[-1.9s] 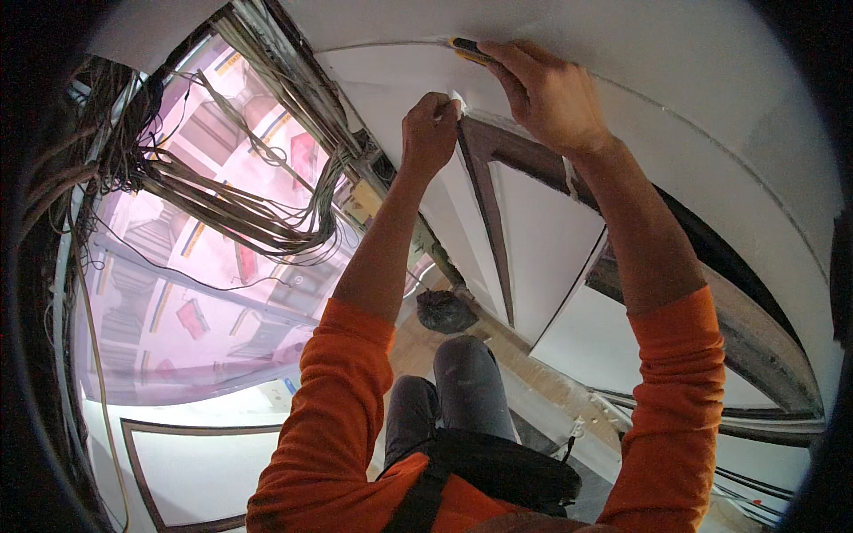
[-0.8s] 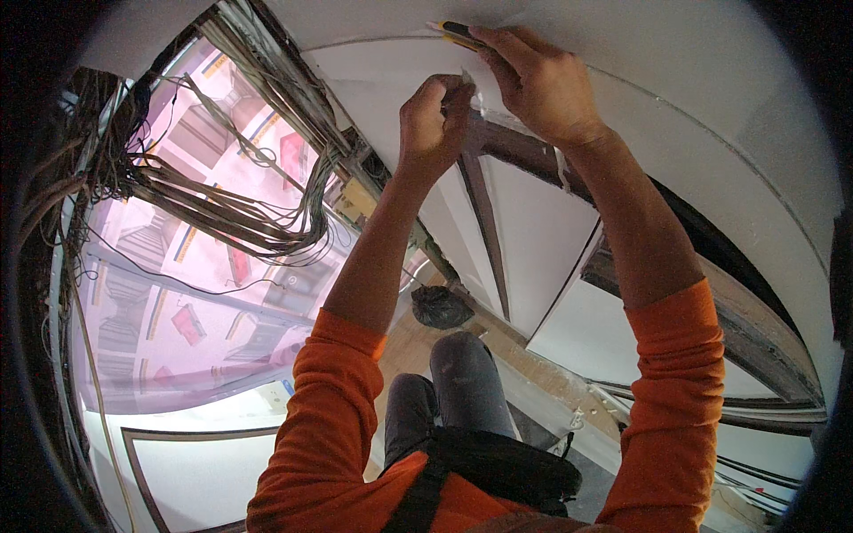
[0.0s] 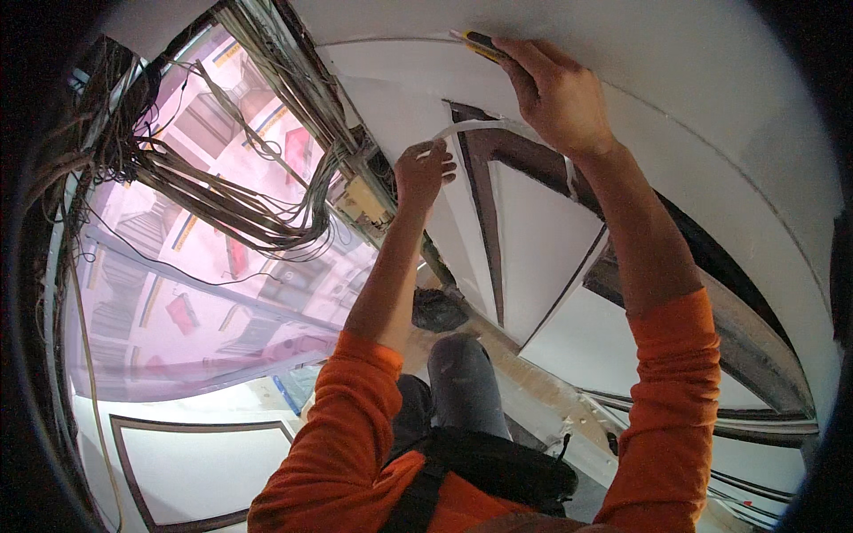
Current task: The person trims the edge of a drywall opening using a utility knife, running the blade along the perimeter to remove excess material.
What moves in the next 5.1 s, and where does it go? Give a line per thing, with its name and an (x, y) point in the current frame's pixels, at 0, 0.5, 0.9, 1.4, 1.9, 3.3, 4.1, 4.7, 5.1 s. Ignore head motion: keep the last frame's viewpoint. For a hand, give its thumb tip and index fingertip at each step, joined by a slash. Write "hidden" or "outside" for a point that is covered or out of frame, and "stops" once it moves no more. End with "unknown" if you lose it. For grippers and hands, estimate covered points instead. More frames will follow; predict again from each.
yellow and black utility knife: (484, 47) (484, 49) (477, 46) (489, 36) (491, 38) stops
strip of white tape: (496, 124) (504, 125) (517, 128) (539, 139) (543, 132) (558, 144) (558, 139) (510, 117) (374, 159)
left hand: (443, 140)/(443, 146) (508, 118)/(519, 133) (505, 115)/(508, 130) (527, 115)/(515, 115) (545, 150)/(528, 129) (560, 156)/(549, 124) (568, 150)/(554, 124) (506, 112)/(491, 110) (398, 175)/(384, 170)
right hand: (509, 64)/(503, 44) (509, 63)/(502, 42) (504, 62)/(497, 40) (515, 54)/(507, 30) (515, 54)/(508, 32) (531, 48)/(524, 29) (527, 46)/(522, 26) (528, 45)/(523, 28) (518, 50)/(510, 27)

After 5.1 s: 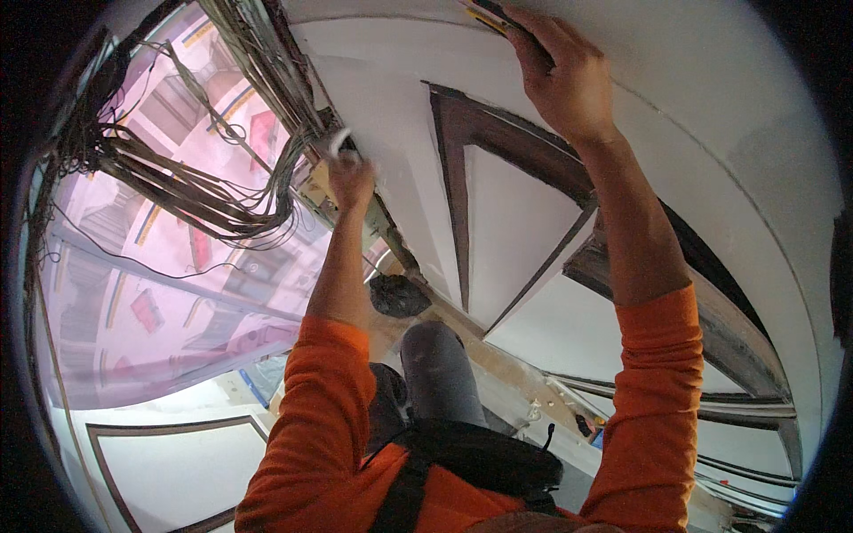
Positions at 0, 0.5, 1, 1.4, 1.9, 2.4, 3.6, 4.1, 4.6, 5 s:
yellow and black utility knife: (493, 16) (494, 47) (501, 361) (537, 381) (524, 394) (527, 396) (519, 396) (517, 393) stops
left hand: (366, 158)/(351, 152) (330, 387)/(334, 398) (340, 398)/(340, 404) (349, 391)/(354, 404) (352, 416)/(348, 420) (339, 349)/(342, 342) (367, 372)/(360, 366) (333, 321)/(345, 331) (345, 331)/(353, 328) (341, 345)/(353, 341)
right hand: (513, 32)/(508, 9) (523, 75)/(515, 37) (521, 374)/(520, 356) (548, 390)/(547, 380) (530, 400)/(534, 391) (535, 401)/(535, 395) (528, 400)/(525, 395) stops

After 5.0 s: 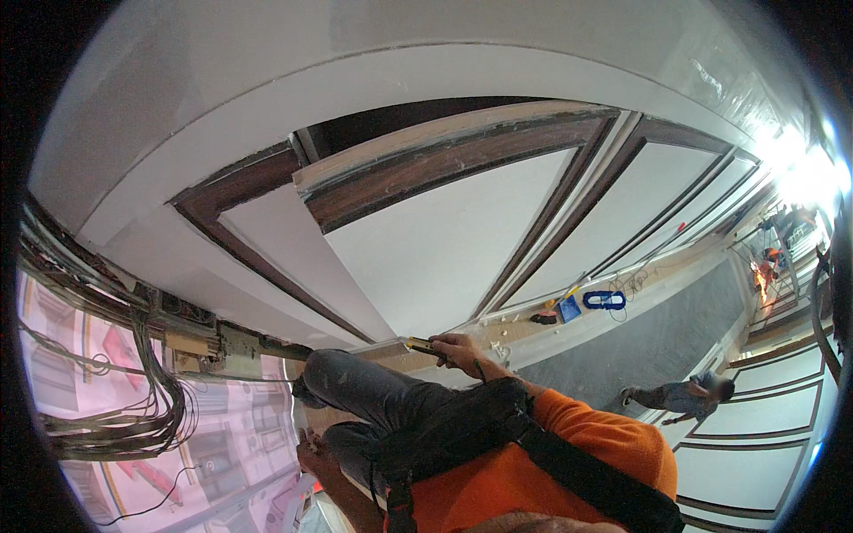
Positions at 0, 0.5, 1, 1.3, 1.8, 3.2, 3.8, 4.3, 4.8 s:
yellow and black utility knife: (424, 348) (423, 347) (425, 349) (426, 347) (369, 348) (354, 426) (335, 432) (307, 445) (338, 414)
left hand: (293, 442)/(298, 432) (284, 438)/(302, 435) (311, 430)/(313, 426) (293, 455)/(305, 452) (321, 419)/(312, 405) (320, 414)/(342, 387) (308, 423)/(333, 425) (303, 435)/(321, 440) (321, 401)/(336, 382)
right hand: (434, 343)/(430, 342) (434, 343)/(431, 344) (435, 345)/(432, 346) (435, 342)/(431, 343) (386, 344)/(376, 342) (350, 400)/(342, 398) (371, 363)/(362, 363) (522, 314)/(521, 303) (378, 409)/(359, 394)

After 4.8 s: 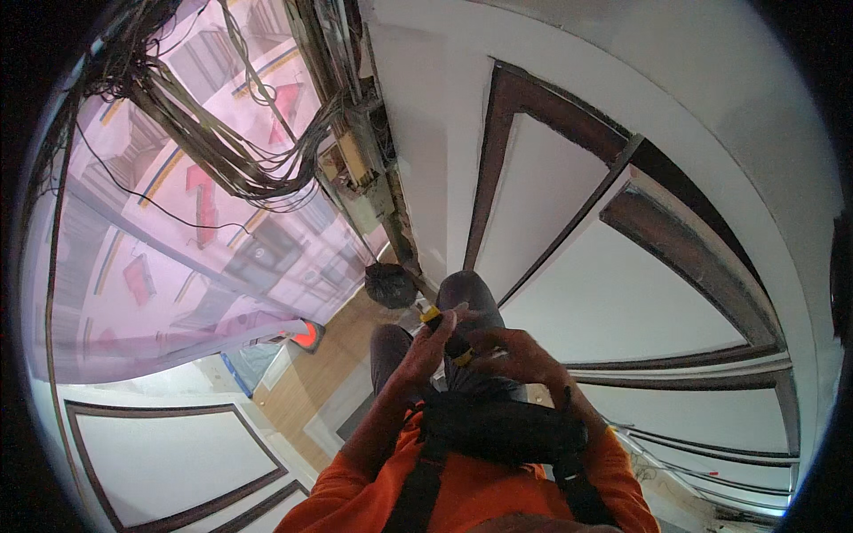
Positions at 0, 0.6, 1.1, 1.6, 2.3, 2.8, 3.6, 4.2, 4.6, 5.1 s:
yellow and black utility knife: (444, 333) (571, 211) (559, 62) (548, 60) (553, 63) (561, 66) (550, 59) (553, 63) (578, 76) (620, 98)
left hand: (450, 312)/(468, 312) (427, 322)/(435, 323) (403, 343)/(401, 352) (397, 346)/(396, 353) (395, 347)/(393, 354) (392, 345)/(390, 352) (398, 343)/(396, 351) (393, 345)/(391, 354) stops
right hand: (477, 364)/(474, 338) (582, 235)/(581, 214) (574, 63)/(569, 53) (563, 56)/(556, 49) (566, 56)/(556, 51) (578, 62)/(568, 56) (565, 55)/(556, 49) (566, 58)/(559, 52) (592, 71)/(582, 65) (637, 95)/(627, 89)

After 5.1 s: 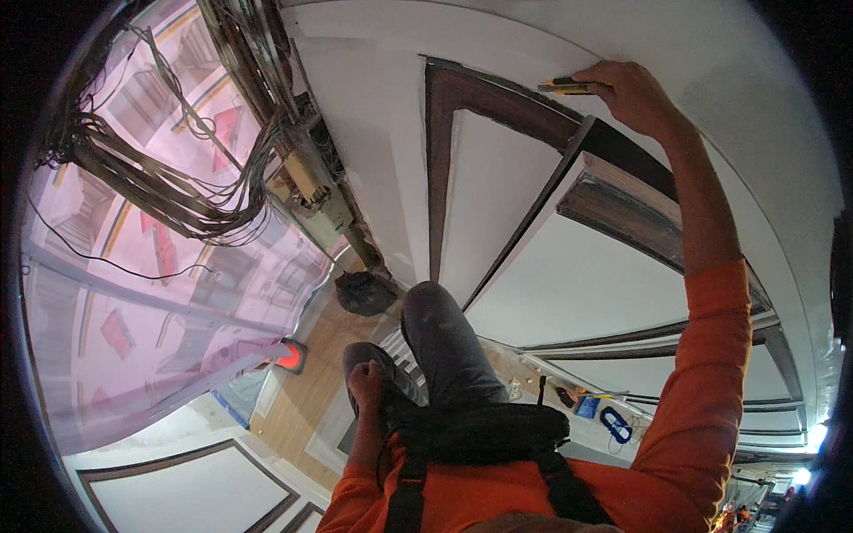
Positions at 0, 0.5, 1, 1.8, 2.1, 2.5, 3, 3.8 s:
yellow and black utility knife: (572, 87) (606, 100) (566, 85) (562, 81) (623, 114) (540, 64) (489, 55) (597, 106)
left hand: (373, 361)/(372, 368) (373, 359)/(372, 367) (373, 360)/(371, 366) (373, 361)/(374, 367) (373, 360)/(374, 367) (374, 359)/(372, 365) (374, 361)/(375, 368) (387, 237)/(384, 234)
right hand: (591, 82)/(579, 75) (624, 97)/(613, 89) (583, 83)/(572, 76) (579, 78)/(570, 71) (637, 109)/(627, 102) (558, 63)/(549, 52) (501, 50)/(495, 44) (618, 119)/(614, 102)

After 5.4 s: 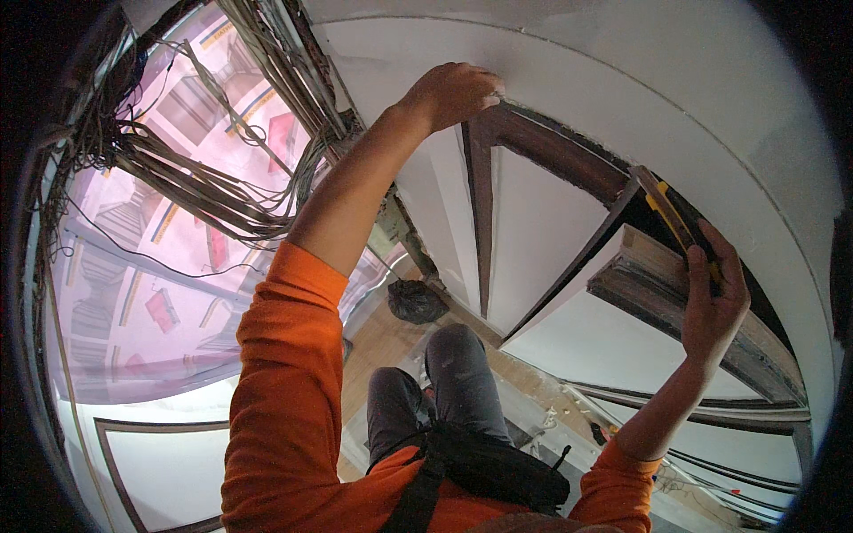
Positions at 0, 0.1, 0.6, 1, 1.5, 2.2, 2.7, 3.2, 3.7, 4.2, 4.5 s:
left hand: (494, 96)/(486, 93) (494, 95)/(485, 92) (493, 92)/(487, 88) (493, 93)/(484, 92) (491, 97)/(486, 92) (486, 99)/(488, 89) (490, 97)/(489, 86) (490, 95)/(484, 86) (494, 94)/(487, 91) (496, 94)/(488, 85) (483, 92)/(465, 68)

